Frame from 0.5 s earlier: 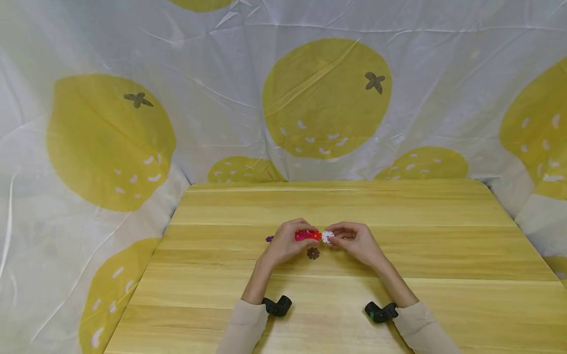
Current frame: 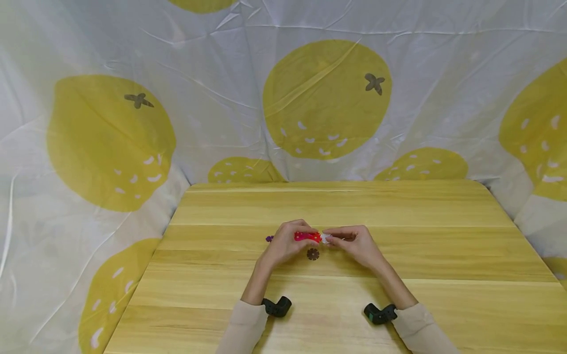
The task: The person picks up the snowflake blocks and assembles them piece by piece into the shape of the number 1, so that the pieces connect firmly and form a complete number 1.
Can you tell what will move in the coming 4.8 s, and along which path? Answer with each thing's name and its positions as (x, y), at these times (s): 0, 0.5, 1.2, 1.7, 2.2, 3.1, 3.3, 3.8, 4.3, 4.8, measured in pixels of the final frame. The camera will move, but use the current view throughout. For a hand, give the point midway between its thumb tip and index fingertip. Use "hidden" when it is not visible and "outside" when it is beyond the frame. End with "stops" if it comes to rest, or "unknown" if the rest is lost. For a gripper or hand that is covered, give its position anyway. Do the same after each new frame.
right hand: (320, 238) (321, 238) (321, 237) (322, 235) (324, 233) (329, 227) (338, 229) (339, 240) (341, 240) (334, 237)

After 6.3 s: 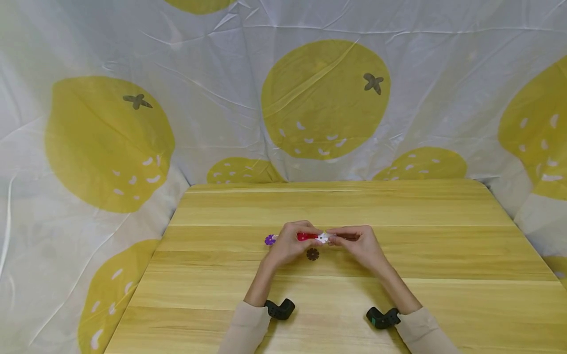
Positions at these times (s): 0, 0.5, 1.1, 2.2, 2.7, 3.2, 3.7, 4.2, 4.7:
multicolored snowflake block chain: (302, 236) (298, 235) (298, 235) (296, 235) (292, 234) stops
white snowflake block: (323, 237) (320, 236) (320, 234) (311, 233) (306, 231) (299, 228) (298, 228) (301, 231) (303, 231)
white snowflake block: (330, 236) (328, 234) (326, 235) (320, 233) (315, 230) (307, 227) (307, 228) (310, 231) (312, 231)
brown snowflake block: (313, 254) (313, 254) (313, 254) (313, 254) (313, 254) (312, 254) (313, 256) (321, 247) (324, 232)
left hand: (318, 240) (315, 238) (315, 237) (316, 234) (313, 232) (305, 229) (304, 229) (307, 233) (308, 233)
right hand: (324, 237) (325, 234) (324, 232) (323, 229) (315, 248) (310, 253) (308, 257) (317, 245) (321, 232)

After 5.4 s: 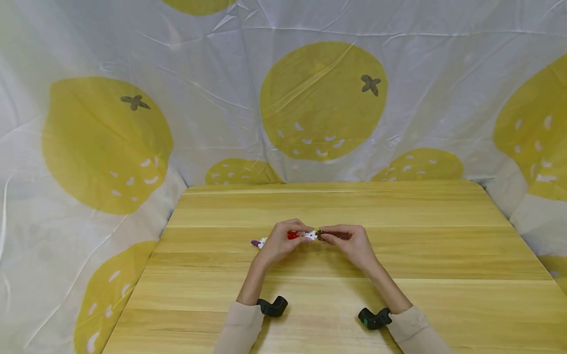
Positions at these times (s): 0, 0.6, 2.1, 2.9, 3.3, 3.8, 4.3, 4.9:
multicolored snowflake block chain: (288, 236) (289, 237) (306, 225) (316, 222) (320, 220) (323, 222) (326, 223) (325, 226)
white snowflake block: (302, 234) hidden (321, 214) (323, 205) (326, 201) (323, 202) (324, 203) (323, 207)
white snowflake block: (312, 235) (313, 236) (329, 210) (327, 198) (329, 194) (324, 196) (322, 197) (321, 201)
brown snowflake block: (321, 233) (321, 234) (337, 205) (330, 190) (330, 188) (323, 188) (321, 191) (321, 195)
left hand: (308, 237) (310, 238) (302, 227) (311, 222) (312, 224) (317, 224) stops
right hand: (317, 235) (315, 235) (328, 224) (311, 230) (317, 226) stops

